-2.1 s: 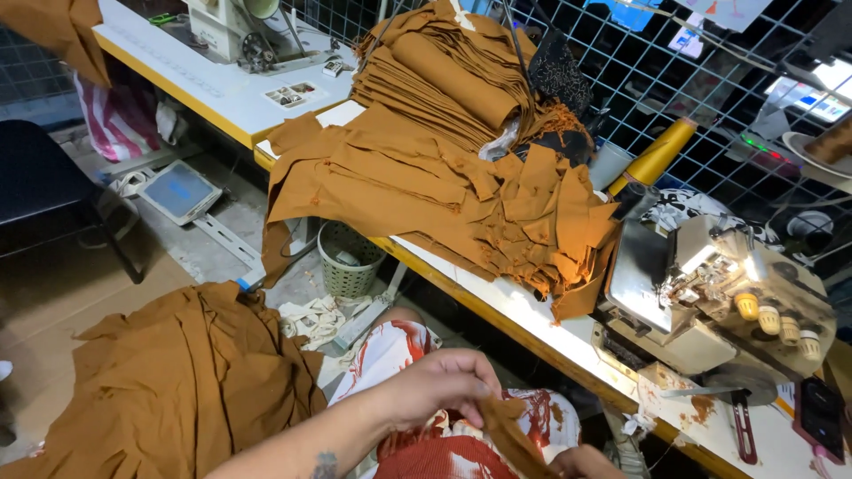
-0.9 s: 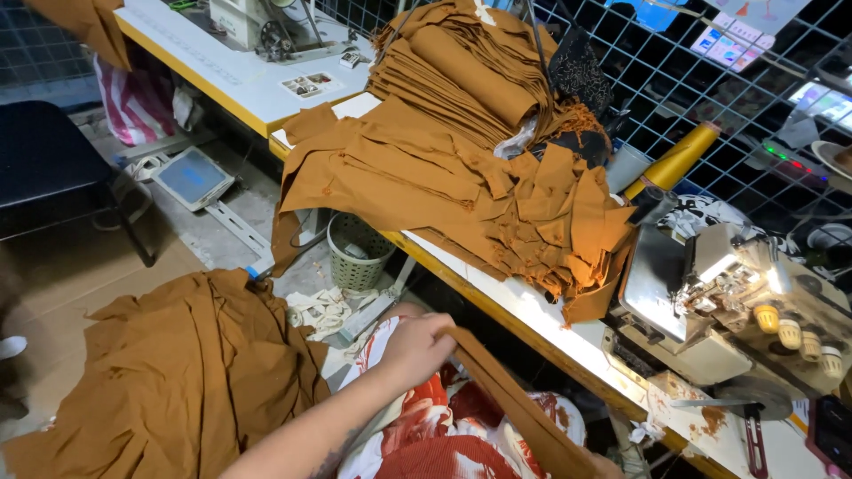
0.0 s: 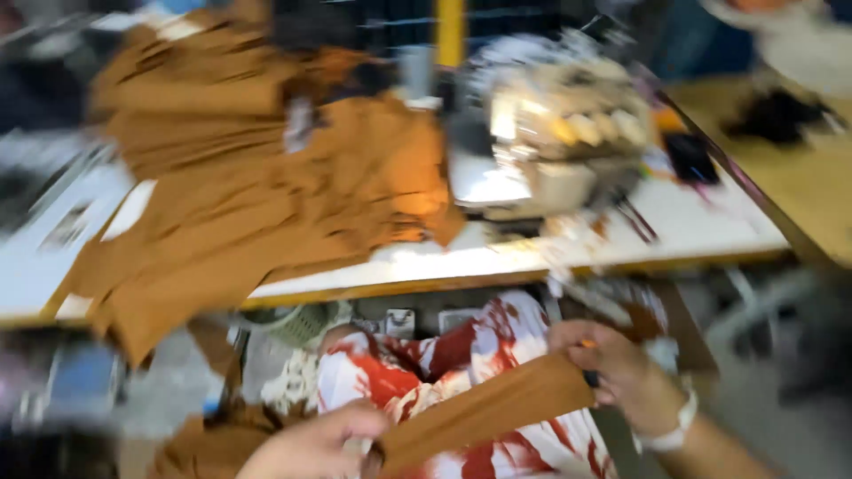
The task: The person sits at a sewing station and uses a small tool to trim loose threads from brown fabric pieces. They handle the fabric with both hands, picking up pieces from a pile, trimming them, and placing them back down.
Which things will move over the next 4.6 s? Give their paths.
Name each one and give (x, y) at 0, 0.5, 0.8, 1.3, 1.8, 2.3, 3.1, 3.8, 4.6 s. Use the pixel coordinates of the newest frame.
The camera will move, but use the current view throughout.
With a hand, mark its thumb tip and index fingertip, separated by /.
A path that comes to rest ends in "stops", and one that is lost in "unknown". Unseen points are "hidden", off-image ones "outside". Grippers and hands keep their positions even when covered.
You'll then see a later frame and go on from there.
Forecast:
small screwdriver with black and orange handle: (588, 354) (638, 416) (619, 379) (597, 355) (546, 347) hidden hidden hidden (507, 311)
brown fabric strip: (482, 410) (574, 463) (481, 362) (489, 309) (515, 339) (528, 344) (537, 357) (530, 362) (452, 348)
right hand: (571, 347)/(560, 365) (649, 462)/(588, 457) (591, 394)/(583, 385) (578, 335)/(552, 330) (557, 352)/(545, 350) (550, 361)/(543, 349) (555, 364)/(544, 349) (554, 356)/(539, 353) (512, 320)/(502, 303)

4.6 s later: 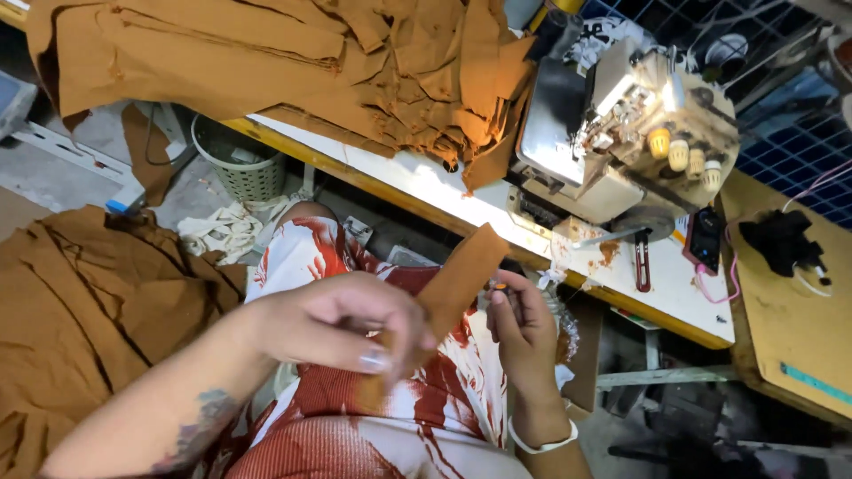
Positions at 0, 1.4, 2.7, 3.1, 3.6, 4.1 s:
small screwdriver with black and orange handle: (498, 286) (477, 295) (462, 304) (457, 299) (463, 253) (436, 61)
brown fabric strip: (446, 295) (422, 297) (429, 304) (425, 302) (340, 234) (361, 144)
left hand: (394, 361)/(393, 376) (450, 256)/(458, 250) (447, 260)/(433, 277) (443, 255)/(424, 276) (361, 193)/(347, 190) (330, 196)/(338, 171)
right hand: (498, 297)/(496, 277) (476, 308)/(476, 281) (457, 318)/(459, 294) (448, 307)/(447, 289) (422, 268)/(432, 256) (375, 70)/(384, 71)

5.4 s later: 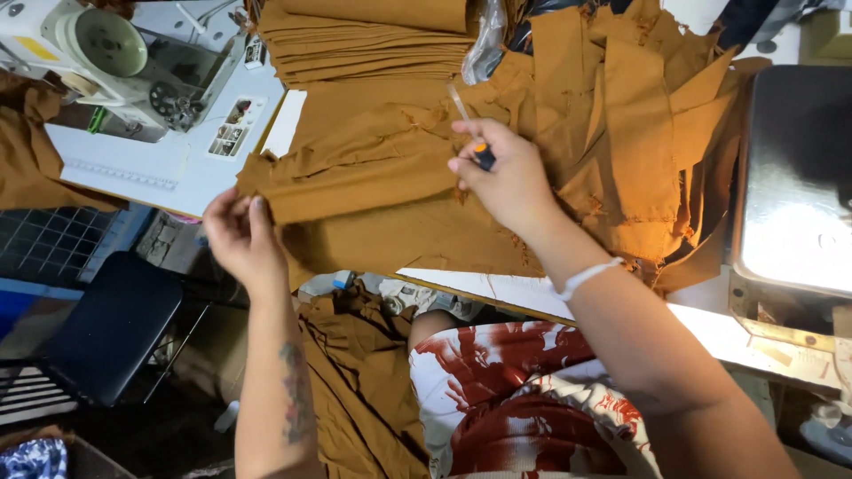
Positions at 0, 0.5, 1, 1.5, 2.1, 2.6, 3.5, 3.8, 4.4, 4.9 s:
small screwdriver with black and orange handle: (478, 146) (461, 153) (414, 211) (433, 224) (684, 197) outside outside outside outside outside
brown fabric strip: (357, 186) (373, 183) (382, 195) (373, 205) stops
brown fabric strip: (639, 133) (639, 133) (639, 133) (639, 133) (649, 110) outside outside outside (648, 458) outside
left hand: (255, 200)/(230, 193) (293, 183)/(278, 165) (368, 182)/(367, 164) (346, 201)/(323, 169) (527, 250)/(526, 226) outside/(724, 478) outside outside (527, 361)/(530, 344) (536, 386)/(553, 370)
right hand: (453, 166)/(453, 124) (455, 169)/(458, 133) (425, 209)/(400, 170) (446, 229)/(438, 183) (659, 199)/(665, 188) outside/(841, 404) outside outside/(783, 478) outside outside

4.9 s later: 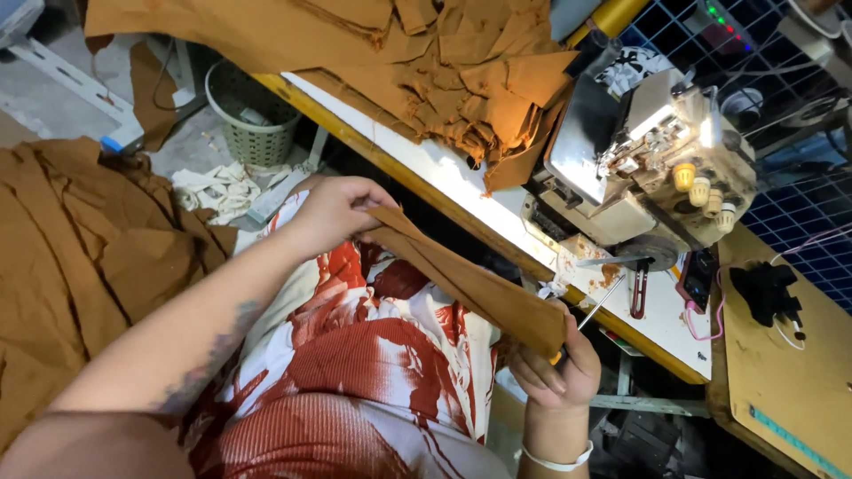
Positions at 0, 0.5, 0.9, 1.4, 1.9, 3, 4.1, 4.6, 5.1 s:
small screwdriver with black and orange handle: (559, 354) (585, 378) (608, 401) (585, 360) (581, 386) (503, 316) (518, 347) (516, 354) (525, 354)
brown fabric strip: (469, 283) (506, 351) (472, 383) (473, 369) (512, 338) (505, 304) (511, 321) (502, 339) (511, 333)
left hand: (376, 224)/(397, 211) (380, 351)/(394, 342) (362, 366)/(342, 332) (408, 340)/(426, 335) (441, 283)/(417, 281) (498, 296)/(518, 248) (499, 300)/(504, 298) (496, 310)/(482, 317) (506, 299)/(499, 302)
right hand: (569, 318)/(548, 305) (609, 351)/(597, 374) (595, 435)/(572, 398) (560, 361)/(537, 352) (546, 380)/(571, 397) (510, 344)/(503, 313) (509, 343)/(507, 334) (508, 343)/(504, 340) (515, 343)/(511, 335)

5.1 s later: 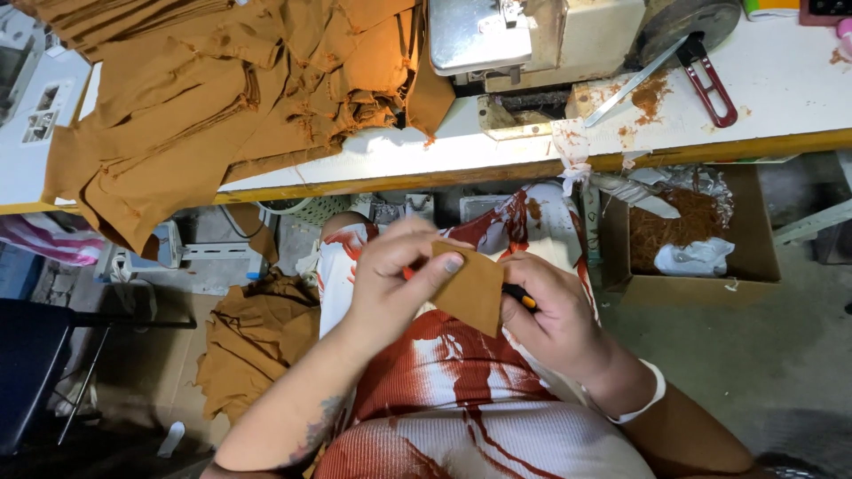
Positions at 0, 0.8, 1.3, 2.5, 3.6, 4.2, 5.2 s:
small screwdriver with black and orange handle: (515, 293) (472, 254) (467, 270) (469, 290) (455, 283) (373, 182) outside
brown fabric strip: (469, 289) (395, 298) (406, 282) (417, 296) (392, 287) (318, 231) (99, 57)
left hand: (453, 254)/(452, 259) (326, 286)/(358, 259) (414, 241)/(412, 233) (426, 263)/(435, 253) (381, 243)/(418, 241) (349, 209)/(326, 172) (272, 215)/(247, 183)
right hand: (497, 288)/(487, 284) (456, 253)/(454, 236) (451, 269)/(448, 251) (449, 290)/(451, 278) (441, 287)/(435, 268) (343, 225)/(351, 207) (129, 15)/(135, 6)

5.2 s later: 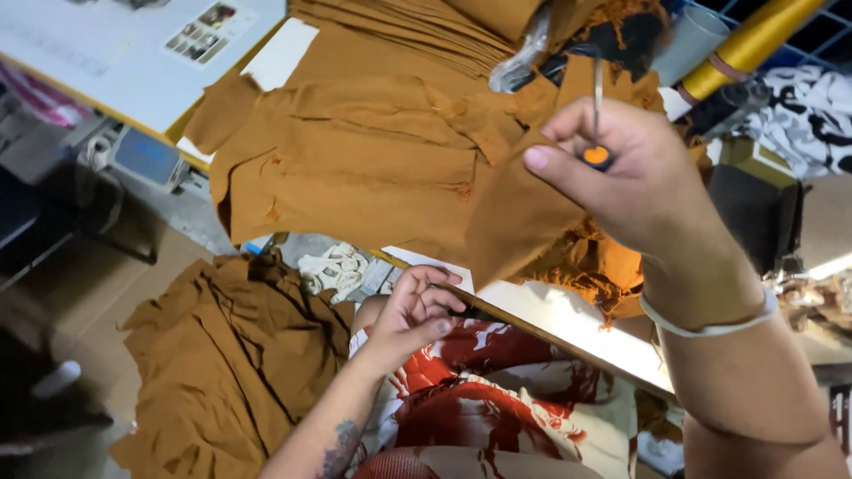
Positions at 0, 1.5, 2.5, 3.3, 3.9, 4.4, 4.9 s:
small screwdriver with black and orange handle: (596, 152) (499, 155) (461, 147) (592, 304) (760, 463) outside outside
brown fabric strip: (522, 213) (389, 152) (382, 151) (382, 162) (382, 162) hidden hidden
brown fabric strip: hidden (576, 108) (576, 108) (576, 108) (603, 175) (625, 342) outside
left hand: (451, 324)/(442, 280) (267, 125)/(271, 137) (289, 110)/(273, 103) (471, 156)/(470, 131) (702, 154)/(715, 158) outside outside
right hand: (530, 156)/(549, 160) (483, 132)/(489, 144) (455, 148)/(470, 136) (574, 278)/(552, 250) (738, 430)/(739, 406) outside outside

